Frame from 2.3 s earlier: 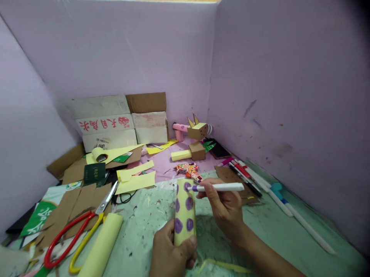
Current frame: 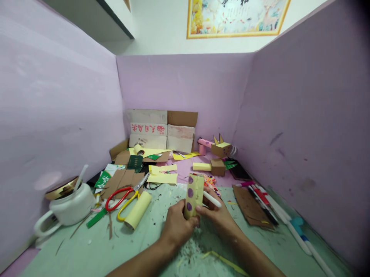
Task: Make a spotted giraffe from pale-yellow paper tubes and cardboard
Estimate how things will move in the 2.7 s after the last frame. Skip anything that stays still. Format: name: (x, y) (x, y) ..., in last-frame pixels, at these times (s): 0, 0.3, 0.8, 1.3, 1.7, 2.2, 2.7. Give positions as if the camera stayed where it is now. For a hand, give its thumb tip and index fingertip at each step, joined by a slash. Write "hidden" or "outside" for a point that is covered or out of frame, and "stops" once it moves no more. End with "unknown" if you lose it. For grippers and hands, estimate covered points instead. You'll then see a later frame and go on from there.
yellow paper tube with purple spots: (194, 196) (192, 194) (197, 197) (193, 192) (194, 196) (192, 196) (183, 195)
white marker with purple tip: (210, 199) (213, 195) (217, 193) (226, 191) (224, 195) (224, 196) (221, 196)
left hand: (196, 219)/(196, 211) (194, 215)/(193, 207) (190, 213)/(188, 198) (176, 201)/(183, 187) (184, 189)/(180, 185) (183, 194)/(180, 187) (171, 206)/(174, 194)
right hand: (197, 207)/(198, 189) (200, 201)/(202, 185) (203, 195)/(203, 182) (211, 188)/(215, 183) (208, 193)/(215, 189) (209, 193)/(216, 191) (209, 190)/(214, 190)

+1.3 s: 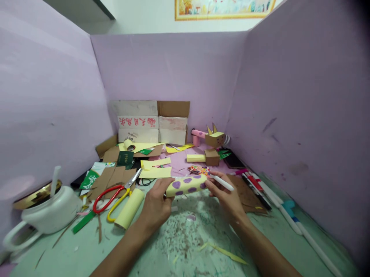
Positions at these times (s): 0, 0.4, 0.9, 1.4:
yellow paper tube with purple spots: (186, 185) (187, 190) (186, 190) (176, 190)
white marker with purple tip: (221, 182) (219, 186) (218, 187) (215, 187)
left hand: (169, 196)/(176, 181) (176, 184)/(173, 179) (176, 188)/(172, 181) (164, 202)/(167, 188)
right hand: (205, 180)/(209, 174) (202, 186)/(209, 180) stops

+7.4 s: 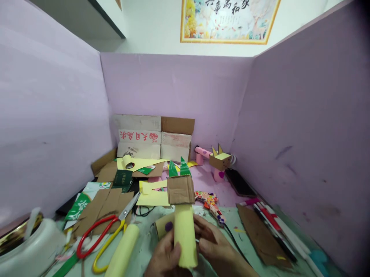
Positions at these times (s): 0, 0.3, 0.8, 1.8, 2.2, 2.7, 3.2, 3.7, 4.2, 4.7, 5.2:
cardboard giraffe head on yellow tube with red heart: (183, 205) (190, 211) (203, 204) (185, 226) (198, 227) (221, 214) (227, 212) (227, 215) (231, 215) (219, 251) (204, 240)
left hand: (185, 240)/(193, 231) (189, 253)/(198, 243) (189, 244)/(185, 221) (190, 249)/(189, 225) (200, 259)/(196, 226) (194, 262)/(190, 232) (194, 258)/(190, 236) (193, 254)/(188, 237) (148, 214)/(146, 213) outside/(208, 264) (203, 274)/(198, 258)
right hand: (205, 244)/(184, 217) (201, 256)/(179, 235) (189, 236)/(198, 213) (207, 227)/(202, 200) (213, 227)/(200, 203) (236, 217)/(222, 191) (238, 213)/(224, 193) (241, 218)/(224, 190) (244, 206)/(230, 186) (229, 224)/(205, 210) (217, 248)/(200, 207)

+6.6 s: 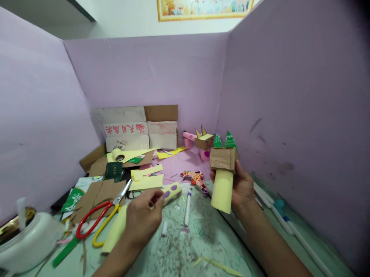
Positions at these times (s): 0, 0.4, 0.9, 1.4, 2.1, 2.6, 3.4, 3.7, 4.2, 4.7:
white marker with purple tip: (188, 207) (189, 208) (190, 209) (191, 211) (194, 215) (181, 222) (187, 234) (178, 230) (98, 197) (86, 210)
small white marker cap: (165, 229) (165, 226) (166, 223) (167, 220) (168, 213) (167, 219) (165, 219) (159, 218) (84, 201) (71, 228)
cardboard giraffe head on yellow tube with red heart: (223, 171) (194, 189) (162, 183) (138, 178) stops
left hand: (163, 196)/(165, 199) (168, 234)/(173, 232) unknown
right hand: (232, 158)/(225, 156) (197, 174)/(190, 172) unknown

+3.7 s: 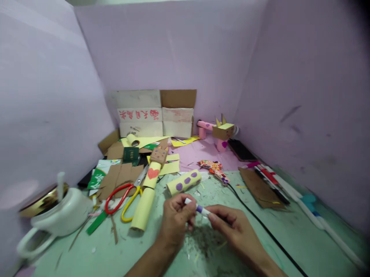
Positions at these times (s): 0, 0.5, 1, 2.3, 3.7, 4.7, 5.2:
yellow paper tube with purple spots: (184, 182) (184, 182) (184, 182) (188, 183) (196, 187) (196, 186) (172, 170)
white marker with purple tip: (210, 215) (121, 178) (111, 190) stops
small white marker cap: (189, 202) (110, 181) (100, 204) stops
right hand: (209, 211)/(202, 217) (131, 178)/(125, 178) (130, 167)/(121, 165) (202, 186)/(208, 179) (202, 213)/(194, 171) (207, 194)/(207, 177) (214, 178)/(207, 168)

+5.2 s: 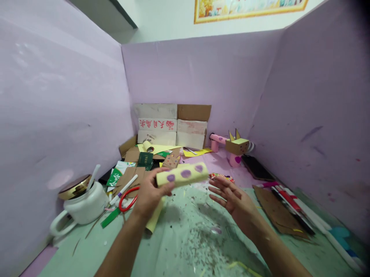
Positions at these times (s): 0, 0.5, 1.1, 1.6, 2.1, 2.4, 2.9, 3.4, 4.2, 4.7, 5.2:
yellow paper tube with purple spots: (183, 175) (143, 165) (145, 163) (174, 182) (183, 189) (178, 184) (180, 190) stops
cardboard giraffe head on yellow tube with red heart: (170, 163) (165, 169) (177, 161) (213, 185) (220, 193) (216, 194) (207, 195) (204, 196) (207, 198) (204, 197) (204, 195)
left hand: (175, 182)/(169, 171) (144, 170)/(137, 168) (142, 170)/(137, 166) (167, 187)/(162, 175) (174, 195)/(170, 182) (168, 189)/(163, 176) (173, 194)/(168, 182) (171, 186)/(169, 181) (169, 186)/(168, 180) (167, 183)/(166, 180) (168, 183)/(167, 179)
right hand: (223, 187)/(216, 178) (160, 173)/(167, 178) (178, 169)/(180, 172) (221, 203)/(206, 183) (228, 187)/(216, 178) (231, 188)/(220, 177) (218, 200)/(210, 190) (218, 200)/(212, 192) (211, 203)/(212, 191) (215, 197)/(208, 163) (217, 200)/(210, 149)

